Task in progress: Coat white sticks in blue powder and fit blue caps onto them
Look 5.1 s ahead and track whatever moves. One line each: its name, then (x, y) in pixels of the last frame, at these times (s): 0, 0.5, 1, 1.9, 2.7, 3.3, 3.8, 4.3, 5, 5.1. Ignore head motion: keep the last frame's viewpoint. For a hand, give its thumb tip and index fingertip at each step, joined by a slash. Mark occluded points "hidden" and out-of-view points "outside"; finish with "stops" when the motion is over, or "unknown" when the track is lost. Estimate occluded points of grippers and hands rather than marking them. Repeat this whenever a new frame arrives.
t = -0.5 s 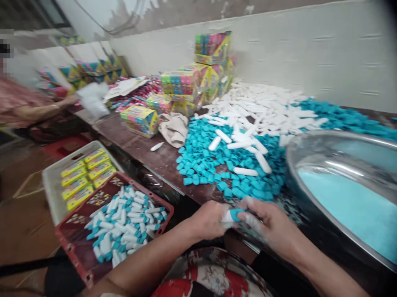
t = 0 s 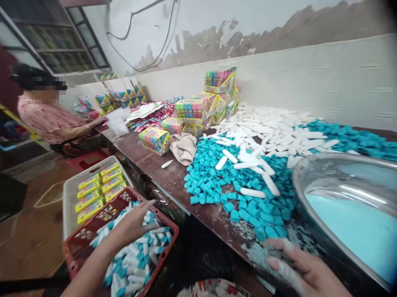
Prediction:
white plastic stick: (252, 193) (255, 192) (298, 241) hidden hidden hidden outside outside (245, 200) (236, 202)
left hand: (158, 224)/(159, 204) (249, 194)/(251, 192) (293, 251)/(291, 253) (343, 230)/(323, 230) (341, 230)/(324, 231) (341, 231)/(323, 231) (369, 244)/(362, 230) (390, 242)/(390, 242) (247, 204)/(247, 204) (239, 207)/(239, 206)
right hand: (268, 259)/(259, 250) (281, 261)/(271, 254) (296, 247)/(286, 243) outside/(394, 266) (388, 262)/(376, 268) (382, 259)/(374, 267) outside outside (319, 278)/(296, 265) (290, 248)/(274, 245)

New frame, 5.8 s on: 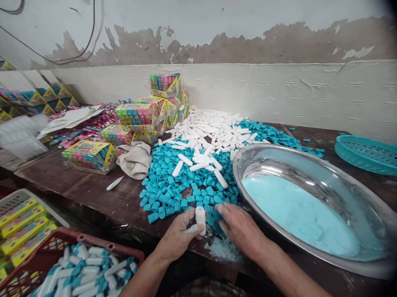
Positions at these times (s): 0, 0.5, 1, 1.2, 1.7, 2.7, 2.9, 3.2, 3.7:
white plastic stick: (200, 220) (210, 227) (179, 222) (175, 223) (190, 222) (203, 239) (205, 241) (207, 242) (204, 237)
blue cap: hidden hidden hidden hidden (199, 215) (214, 230) (218, 233) (217, 237) (212, 234)
left hand: (205, 224)/(208, 221) (213, 232)/(216, 227) (182, 223)/(187, 222) (180, 223)/(185, 220) (193, 223)/(198, 217) (204, 245)/(203, 253) (207, 246)/(207, 254) (208, 245)/(204, 241) (198, 239)/(200, 235)
right hand: (222, 221)/(214, 211) (225, 231)/(217, 222) (211, 203)/(206, 202) (199, 198)/(199, 198) (206, 225)/(196, 220) (220, 230)/(219, 233) (219, 233)/(220, 237) (219, 239)/(223, 239) (216, 237)/(215, 235)

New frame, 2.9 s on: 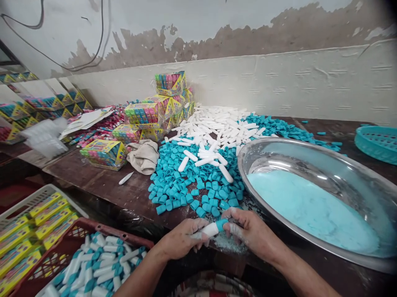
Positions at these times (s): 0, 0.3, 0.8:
left hand: (211, 236)/(211, 243) (213, 236)/(209, 232) (203, 231)/(205, 227)

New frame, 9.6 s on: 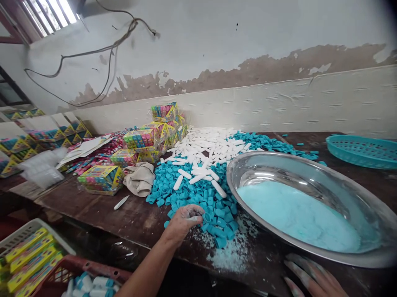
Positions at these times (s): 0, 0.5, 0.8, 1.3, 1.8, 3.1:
white plastic stick: (219, 189) (219, 189) (210, 193) (190, 200) (185, 231) (223, 256)
left hand: (203, 219)/(204, 214) (206, 197)/(211, 191) (223, 187)/(218, 179) (198, 199)/(198, 202) (190, 228)/(191, 233) (232, 254)/(234, 251)

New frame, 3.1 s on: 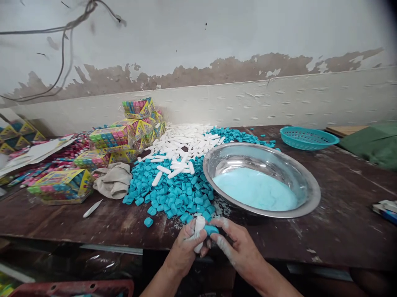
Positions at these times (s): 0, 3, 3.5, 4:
white plastic stick: (199, 233) hidden hidden (246, 187)
right hand: (214, 236)/(207, 229) (250, 195)/(244, 200) (253, 190)/(248, 196) (253, 193)/(250, 193)

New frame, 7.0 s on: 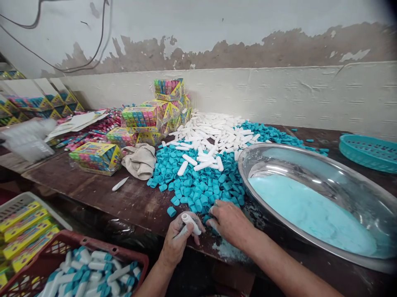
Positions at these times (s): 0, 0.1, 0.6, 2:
left hand: (192, 223)/(199, 223) (193, 224)/(199, 225) (199, 229)/(203, 229) (200, 230)/(204, 231)
right hand: (211, 221)/(212, 220) (210, 222)/(211, 219) (216, 204)/(215, 207) (207, 179)/(204, 176)

